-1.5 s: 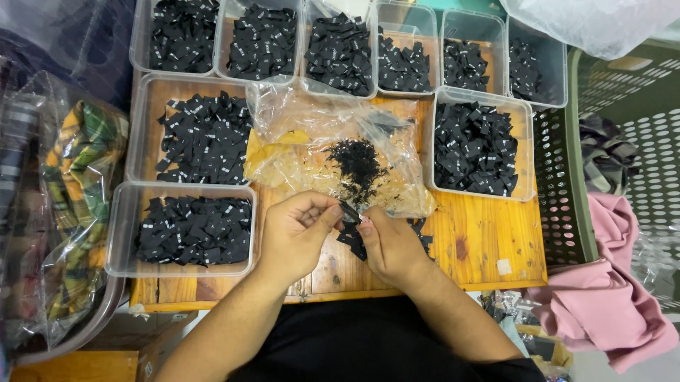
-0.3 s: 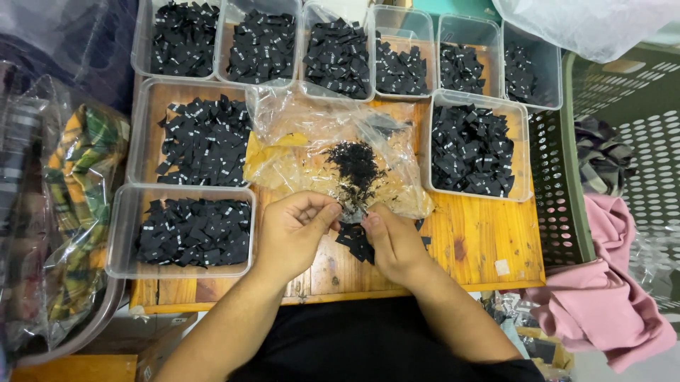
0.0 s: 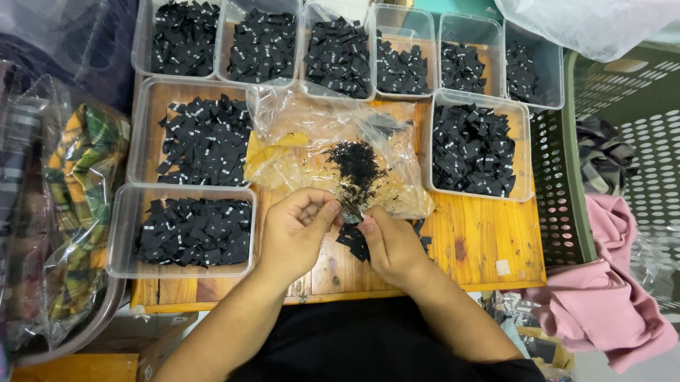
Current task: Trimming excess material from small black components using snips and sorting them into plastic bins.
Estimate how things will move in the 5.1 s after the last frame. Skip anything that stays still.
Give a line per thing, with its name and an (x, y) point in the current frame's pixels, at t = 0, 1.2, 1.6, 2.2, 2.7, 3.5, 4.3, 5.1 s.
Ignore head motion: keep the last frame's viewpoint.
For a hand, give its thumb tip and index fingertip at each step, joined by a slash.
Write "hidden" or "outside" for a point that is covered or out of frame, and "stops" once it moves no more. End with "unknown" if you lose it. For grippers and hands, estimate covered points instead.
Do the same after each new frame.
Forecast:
pink-handled thread snips: (363, 218) (359, 224) (360, 224) (361, 224) (364, 224) (362, 226) (381, 207) (362, 219)
small black fabric label: (342, 204) (335, 204) (336, 205) (337, 205) (340, 209) (339, 213) (328, 200) (319, 245)
left hand: (336, 203)/(341, 199) (328, 207)/(307, 175) (329, 208)/(303, 174) (330, 209)/(291, 168) (334, 213)/(300, 167) (333, 216)/(303, 162) (324, 204)/(318, 174) (330, 242)/(336, 212)
right hand: (368, 218)/(360, 227) (363, 227)/(356, 233) (363, 226)/(356, 232) (365, 225)/(358, 234) (367, 226)/(361, 232) (366, 230)/(360, 234) (390, 205)/(376, 213) (365, 221)/(372, 217)

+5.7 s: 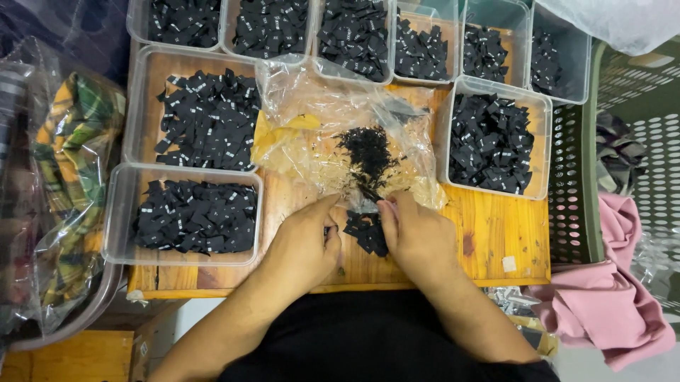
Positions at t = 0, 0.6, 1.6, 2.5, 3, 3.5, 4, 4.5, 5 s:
pink-handled thread snips: (380, 202) (367, 201) (387, 195) (363, 189) (375, 184) (386, 181) (400, 192) (400, 188) (384, 190)
right hand: (382, 205)/(394, 204) (368, 204)/(381, 201) (389, 203)/(401, 201) (362, 196)/(374, 192) (373, 191)/(387, 189) (385, 186)/(397, 188) (399, 196)/(413, 200) (397, 192)/(411, 194) (382, 195)/(395, 196)

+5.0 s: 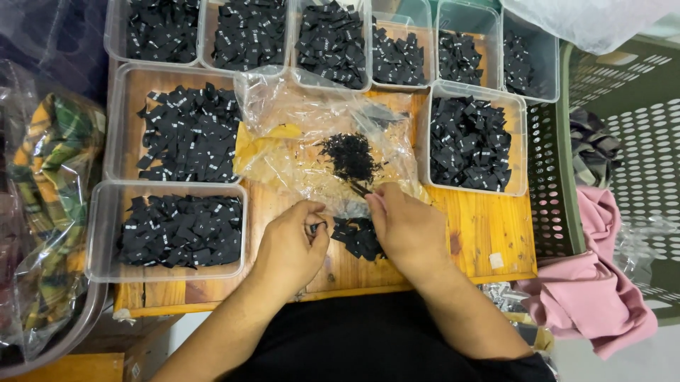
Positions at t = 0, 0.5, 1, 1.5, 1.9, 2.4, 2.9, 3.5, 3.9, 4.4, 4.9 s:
pink-handled thread snips: (369, 194) (365, 183) (393, 195) (389, 204) (382, 212) (387, 215) (399, 210) (422, 221) (413, 220) (403, 221) (388, 225)
small black fabric label: (313, 228) (314, 229) (320, 204) (327, 204) (316, 160) hidden hidden hidden hidden hidden hidden
left hand: (323, 228)/(324, 209) (323, 228)/(324, 207) (316, 214)/(313, 185) (320, 224)/(320, 183) (302, 175)/(304, 137) (312, 44)/(324, 28) (330, 81)/(325, 27) (334, 236)/(337, 225) (345, 234)/(345, 228) (341, 238)/(340, 238) (343, 210)/(346, 198)
right hand: (367, 198)/(380, 199) (361, 189)/(374, 190) (384, 194)/(392, 189) (371, 213)/(386, 196) (370, 222)/(375, 209) (386, 227)/(374, 220) (403, 221)/(388, 203) (412, 222)/(408, 213) (414, 222)/(393, 219) (413, 222)/(391, 225) (395, 224)/(377, 235)

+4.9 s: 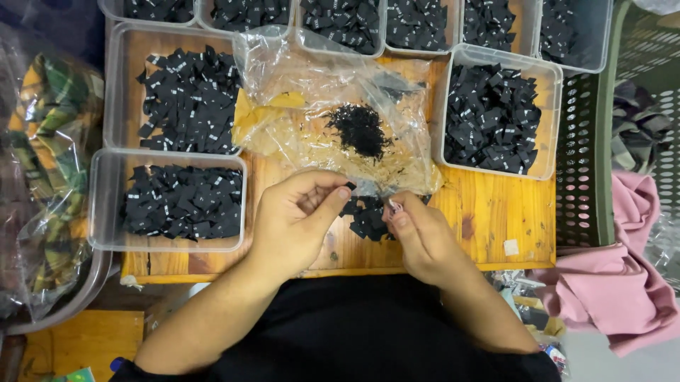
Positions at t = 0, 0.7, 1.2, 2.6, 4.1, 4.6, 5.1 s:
pink-handled thread snips: (394, 207) (374, 200) (369, 196) (366, 193) (410, 190) (403, 189) (397, 188)
small black fabric label: (350, 187) (350, 178) (349, 176) (350, 177) (341, 166) (348, 180) (357, 186)
left hand: (345, 190)/(349, 177) (346, 177)/(350, 177) (346, 177)/(351, 180) (348, 179)/(351, 177) (340, 168)/(334, 156) (342, 173)/(342, 161) (351, 184)/(345, 177)
right hand: (401, 207)/(382, 217) (378, 201)/(367, 210) (374, 201)/(365, 210) (375, 195)/(369, 214) (422, 185)/(393, 205) (417, 188)/(388, 207) (368, 190)/(367, 185)

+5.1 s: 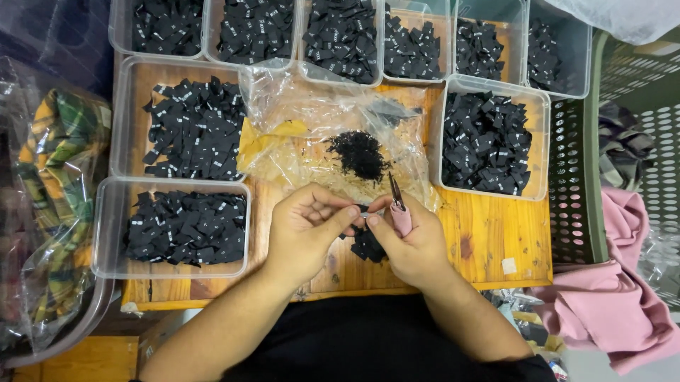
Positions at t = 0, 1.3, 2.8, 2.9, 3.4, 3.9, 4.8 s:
pink-handled thread snips: (401, 212) (373, 226) (369, 222) stops
right hand: (373, 214)/(372, 210) (375, 231)/(366, 233) (373, 226)/(367, 233) (373, 225)/(365, 233) (372, 226)/(366, 232) (373, 220)/(363, 231) (372, 220)/(367, 234)

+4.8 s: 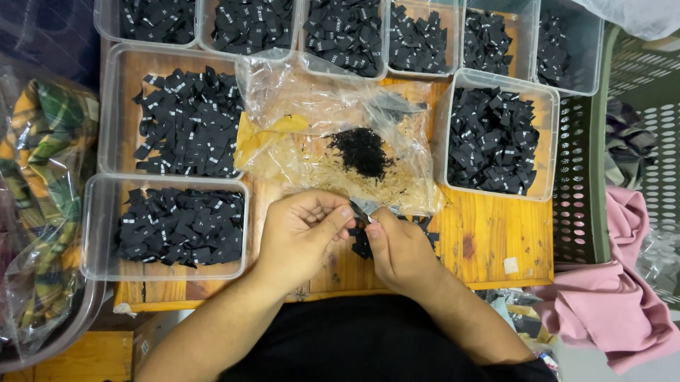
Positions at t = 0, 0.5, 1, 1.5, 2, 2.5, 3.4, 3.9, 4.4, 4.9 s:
pink-handled thread snips: (368, 221) (366, 217) (386, 216) (394, 215) (396, 223) (381, 232) (432, 241) (438, 240) (421, 246) (393, 247)
small black fabric label: (354, 207) (353, 205) (356, 204) (353, 199) (360, 226) (173, 153) hidden hidden hidden hidden
small black fabric label: hidden hidden hidden hidden hidden hidden (346, 232) (355, 224) (359, 237) (357, 241)
left hand: (350, 207)/(353, 207) (350, 206)/(353, 204) (351, 206)/(356, 197) (335, 206)/(356, 192) (354, 226)/(362, 214) (172, 161)/(173, 141) (340, 247)/(345, 240) (355, 240)/(356, 230) (357, 247)/(359, 236) (353, 247)/(357, 237)
right hand: (374, 222)/(369, 236) (372, 220)/(369, 236) (402, 212)/(387, 238) (410, 214)/(390, 239) (403, 229)/(384, 232) (383, 238)/(369, 245) (422, 237)/(409, 238) (434, 239)/(415, 242) (459, 244)/(396, 244) (399, 251)/(375, 250)

